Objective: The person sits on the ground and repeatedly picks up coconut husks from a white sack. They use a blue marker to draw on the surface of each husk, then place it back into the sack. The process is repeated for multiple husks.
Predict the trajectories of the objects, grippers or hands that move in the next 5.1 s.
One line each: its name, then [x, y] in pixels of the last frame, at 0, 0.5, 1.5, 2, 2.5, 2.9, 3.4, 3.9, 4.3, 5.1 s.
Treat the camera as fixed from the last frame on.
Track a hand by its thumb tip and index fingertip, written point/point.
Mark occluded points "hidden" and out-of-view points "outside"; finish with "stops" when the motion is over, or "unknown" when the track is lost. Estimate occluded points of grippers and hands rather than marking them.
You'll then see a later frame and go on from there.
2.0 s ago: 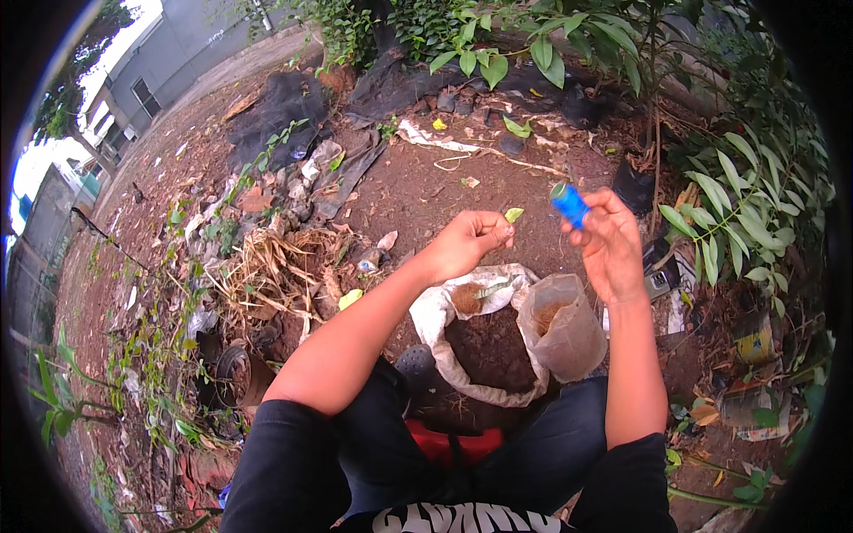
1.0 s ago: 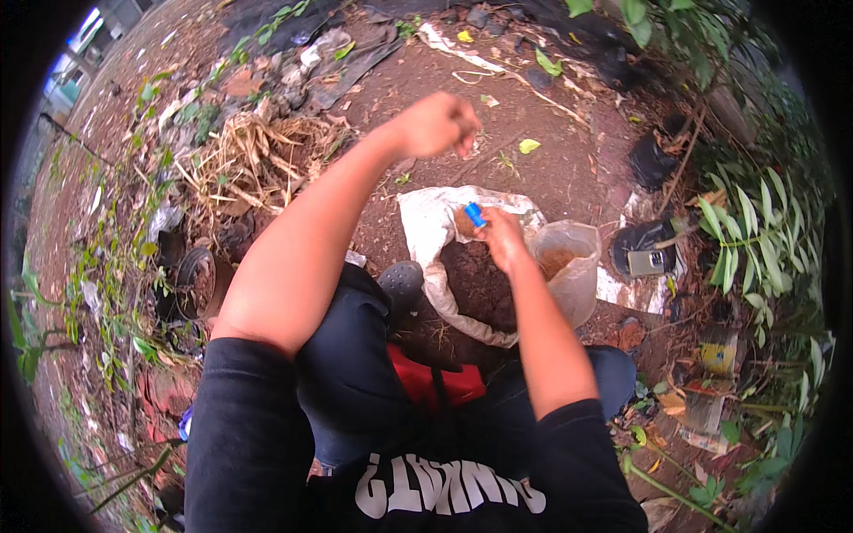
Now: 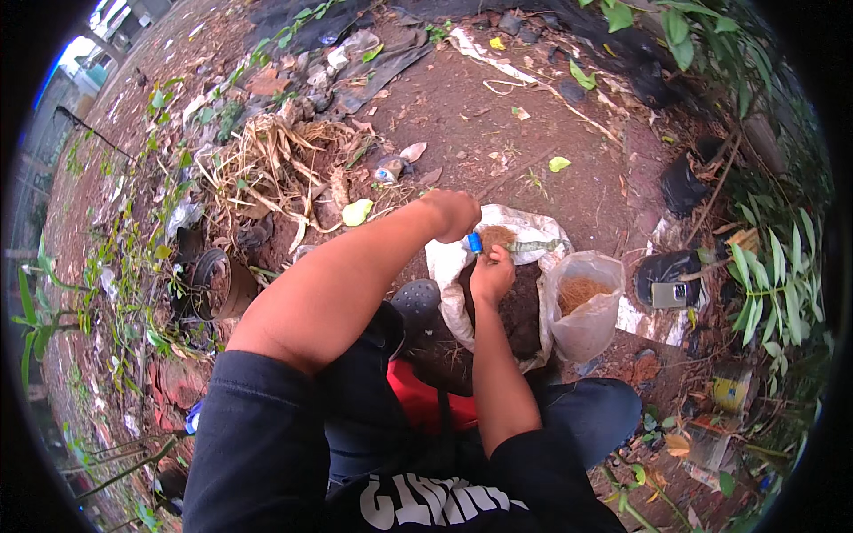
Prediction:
blue thread spool: [475, 243] [484, 243] [484, 243] [484, 243] [484, 243] [484, 243] [484, 243] [484, 243] [484, 243] [480, 275]
coconut fiber ball with a striped leaf: [497, 240] [497, 240] [466, 195] [461, 251] [463, 252] [465, 253] [469, 258] [461, 256] [457, 229] [430, 235]
left hand: [458, 237]/[461, 229] [489, 231]/[490, 220] [472, 207]/[468, 183] [445, 222]/[467, 230] [460, 223]/[472, 231] [466, 230]/[474, 229] [482, 253]/[484, 238] [462, 227]/[470, 231] [443, 209]/[458, 208] [407, 215]/[435, 208]
right hand: [482, 253]/[490, 246] [503, 255]/[495, 255] [506, 231]/[500, 228] [485, 234]/[480, 231] [470, 238]/[471, 237] [472, 235]/[472, 237] [482, 234]/[477, 237] [474, 233]/[469, 250] [463, 245]/[457, 255] [476, 279]/[488, 269]

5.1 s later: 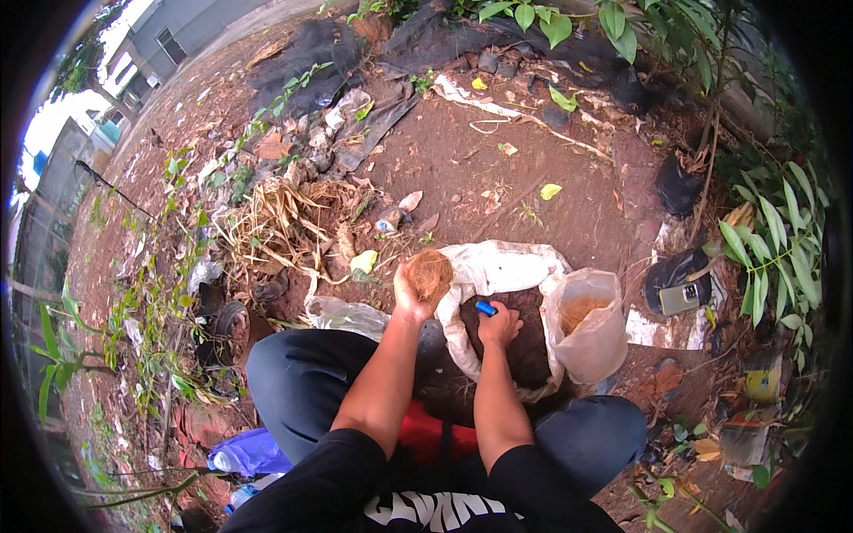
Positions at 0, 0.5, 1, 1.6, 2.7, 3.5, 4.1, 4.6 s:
blue thread spool: [486, 309] [537, 254] [673, 173] [658, 143] [511, 286] hidden hidden [567, 246]
coconut fiber ball with a striped leaf: [429, 274] [441, 159] [519, 237] [483, 211] [495, 169] [561, 235] [533, 250] [532, 153]
left hand: [407, 257]/[433, 249] [413, 127]/[459, 128] [548, 225]/[589, 209] [511, 198]/[520, 204] [483, 131]/[523, 144] [557, 189]/[576, 211] [558, 229]/[530, 233] [508, 129]/[539, 128]
right hand: [484, 314]/[494, 304] [538, 254]/[546, 248] [679, 166]/[666, 172] [671, 124]/[638, 130] [480, 303]/[486, 288] [577, 213]/[568, 215] [580, 199]/[571, 224] [538, 249]/[549, 259]

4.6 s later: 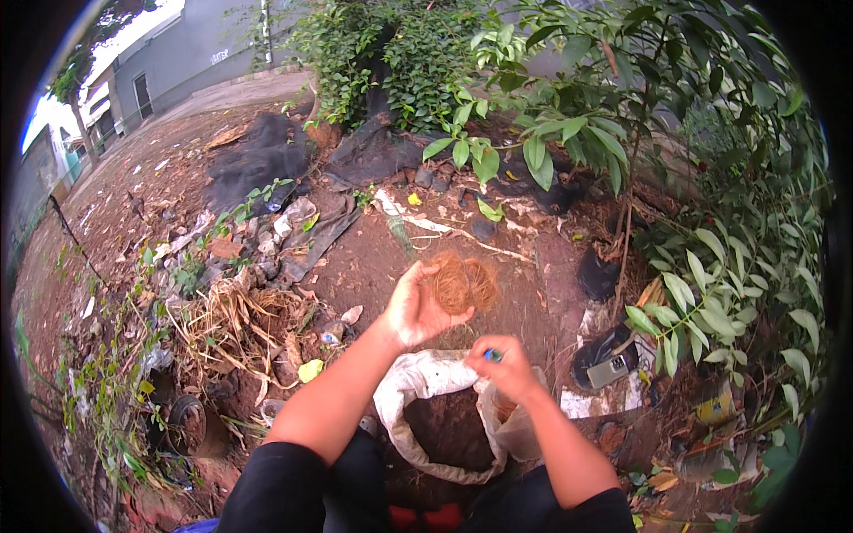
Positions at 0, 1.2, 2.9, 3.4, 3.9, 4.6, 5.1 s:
blue thread spool: [492, 356] [528, 338] [508, 361] [476, 370] [546, 339] [487, 372] [498, 362]
coconut fiber ball with a striped leaf: [461, 285] [485, 351] [470, 323] [466, 269] [495, 345] [486, 295] [478, 279]
left hand: [443, 268]/[467, 263] [489, 308]/[505, 332] [476, 348]/[470, 311] [444, 268]/[474, 254] [489, 348]/[500, 326] [473, 291]/[497, 282] [457, 274]/[485, 255]
right hand: [469, 360]/[479, 366] [515, 326]/[518, 323] [497, 339]/[497, 338] [449, 379]/[456, 379] [543, 312]/[538, 316] [470, 364]/[467, 355] [475, 360]/[476, 361]

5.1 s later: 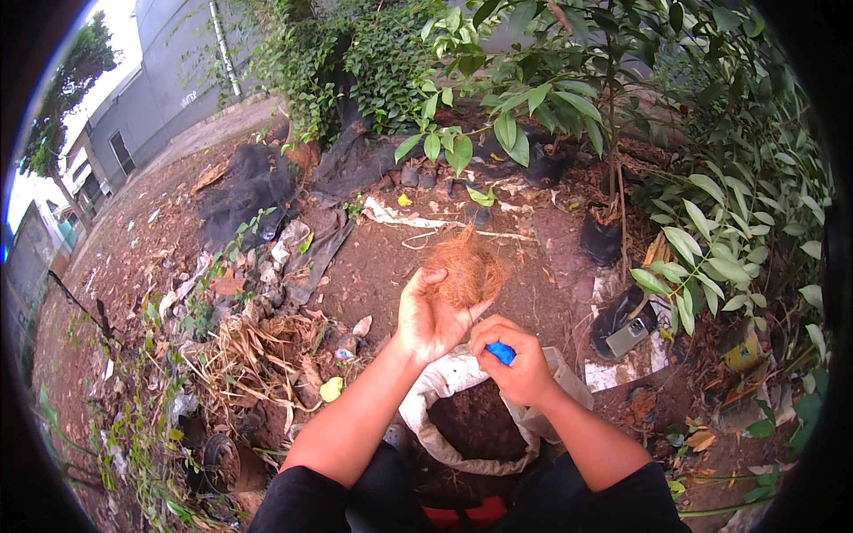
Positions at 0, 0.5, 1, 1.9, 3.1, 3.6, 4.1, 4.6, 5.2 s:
blue thread spool: [501, 353] [548, 314] [530, 321] [488, 375] [547, 305] [507, 353] [480, 387] [545, 350] [550, 337]
coconut fiber ball with a striped leaf: [465, 272] [481, 295] [485, 303] [477, 262] [498, 281] [495, 288] [473, 283] [493, 354] [514, 370]
left hand: [441, 272]/[469, 246] [479, 309]/[488, 268] [496, 333]/[482, 279] [443, 256]/[484, 253] [470, 268]/[506, 263] [480, 272]/[501, 274] [451, 244]/[484, 259] [495, 340]/[507, 328] [524, 337]/[522, 338]
right hand: [478, 355]/[478, 356] [534, 302]/[537, 290] [503, 325]/[511, 326] [463, 380]/[474, 375] [534, 298]/[545, 288] [478, 354]/[491, 355] [468, 387]/[478, 378] [511, 361]/[527, 340] [530, 340]/[533, 328]

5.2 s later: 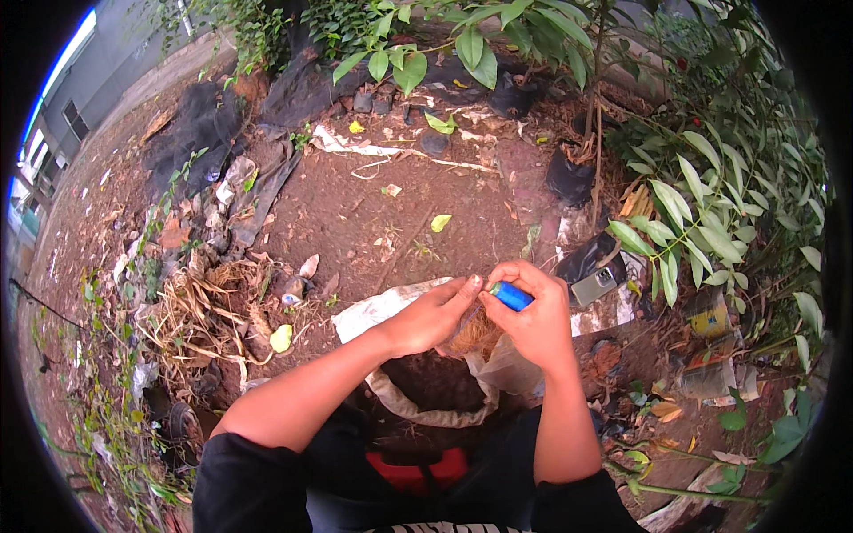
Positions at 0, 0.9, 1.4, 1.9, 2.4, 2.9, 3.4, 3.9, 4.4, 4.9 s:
blue thread spool: [512, 296] [546, 294] [539, 302] [536, 306] [497, 294] [469, 331] [523, 313] [467, 311] [476, 343] [472, 373]
coconut fiber ball with a striped leaf: [469, 329] [457, 309] [456, 311] [448, 302] [427, 232] [449, 269] [474, 324] [389, 213] [409, 226] [408, 252]
left hand: [481, 292]/[479, 289] [456, 305]/[486, 272] [435, 296]/[489, 267] [419, 270]/[485, 260] [372, 212]/[429, 199] [455, 274]/[454, 255] [462, 279]/[486, 300] [345, 200]/[406, 185] [431, 222]/[395, 211] [420, 222]/[420, 223]
right hand: [487, 298]/[492, 284] [597, 248]/[537, 273] [597, 261]/[523, 287] [595, 266]/[515, 291] [511, 275]/[485, 291] [440, 332]/[449, 321] [501, 280]/[512, 267] [436, 303]/[444, 300] [438, 340]/[454, 335] [432, 371]/[454, 368]

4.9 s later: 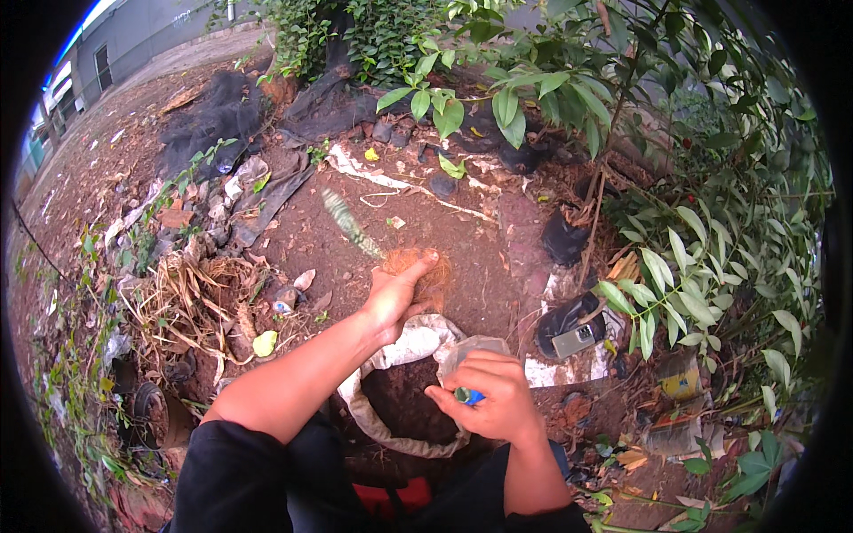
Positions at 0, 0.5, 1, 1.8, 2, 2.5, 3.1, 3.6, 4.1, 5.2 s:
blue thread spool: [469, 396] [543, 364] [551, 325] [407, 376] [436, 352] [532, 315] [467, 313] [406, 360] [530, 299] [464, 330]
coconut fiber ball with a striped leaf: [416, 282] [443, 294] [460, 335] [416, 262] [438, 282] [456, 340] [424, 268] [413, 258] [452, 332] [412, 266]
left hand: [434, 257]/[429, 258] [463, 287]/[436, 273] [475, 340]/[467, 319] [402, 233]/[426, 246] [432, 250]/[456, 270] [479, 339]/[464, 320] [404, 231]/[447, 248] [401, 222]/[422, 231] [479, 327]/[462, 306] [382, 232]/[432, 236]
right hand: [433, 390]/[453, 389] [504, 354]/[518, 359] [520, 314]/[525, 329] [395, 377]/[411, 364] [408, 360]/[427, 346] [521, 286]/[523, 291] [450, 314]/[446, 306] [392, 363]/[405, 351] [503, 295]/[511, 301] [435, 336]/[437, 323]

